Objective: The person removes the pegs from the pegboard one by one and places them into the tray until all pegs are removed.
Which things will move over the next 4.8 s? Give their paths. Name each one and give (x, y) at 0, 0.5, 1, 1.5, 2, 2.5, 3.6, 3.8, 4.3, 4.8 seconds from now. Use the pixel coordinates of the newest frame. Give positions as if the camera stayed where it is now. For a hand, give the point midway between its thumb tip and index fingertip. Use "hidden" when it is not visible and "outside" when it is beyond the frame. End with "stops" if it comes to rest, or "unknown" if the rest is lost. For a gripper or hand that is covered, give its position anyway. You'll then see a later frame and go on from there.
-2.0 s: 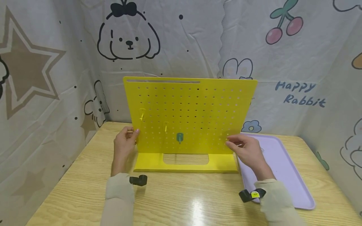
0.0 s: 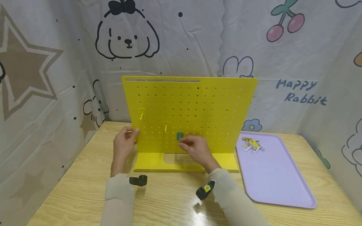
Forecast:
green peg hook: (180, 136) (180, 136) (190, 135) (209, 136) (231, 137) (252, 138) (257, 144) (256, 144) (254, 150) (254, 150)
right hand: (179, 143) (179, 142) (189, 141) (208, 142) (230, 143) (249, 143) (253, 148) (252, 148) (252, 143) (237, 136)

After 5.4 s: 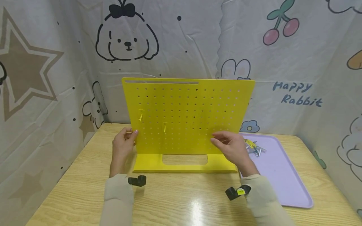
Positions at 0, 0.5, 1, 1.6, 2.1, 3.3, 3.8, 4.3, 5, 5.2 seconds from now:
yellow peg hook: (165, 127) (165, 127) (165, 127) (165, 127) (165, 127) (198, 130) (221, 131) (246, 133) (256, 140) (256, 142)
right hand: (210, 137) (190, 137) (175, 136) (164, 133) (163, 133) (196, 137) (220, 139) (244, 139) (252, 144) (252, 145)

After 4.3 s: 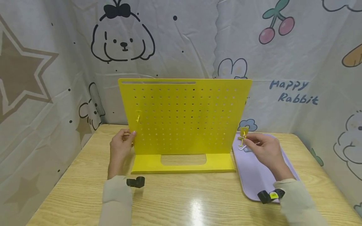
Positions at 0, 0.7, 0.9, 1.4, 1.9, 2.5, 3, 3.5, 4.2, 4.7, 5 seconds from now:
yellow peg hook: (244, 132) (254, 139) (253, 141) hidden hidden (256, 148) stops
right hand: (242, 138) (250, 143) (250, 144) (248, 144) (237, 136) (209, 131) (184, 129) (164, 129) (142, 124) (136, 122) (136, 122)

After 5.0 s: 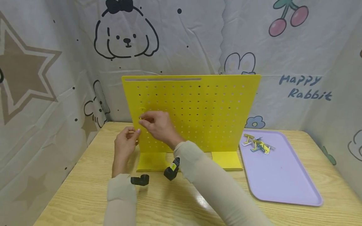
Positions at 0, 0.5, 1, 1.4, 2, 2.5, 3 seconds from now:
yellow peg hook: (141, 114) (141, 114) (154, 118) (172, 121) (210, 130) (240, 134) (252, 136)
right hand: (140, 120) (140, 120) (152, 124) (171, 130) (210, 138) (239, 140) (250, 140)

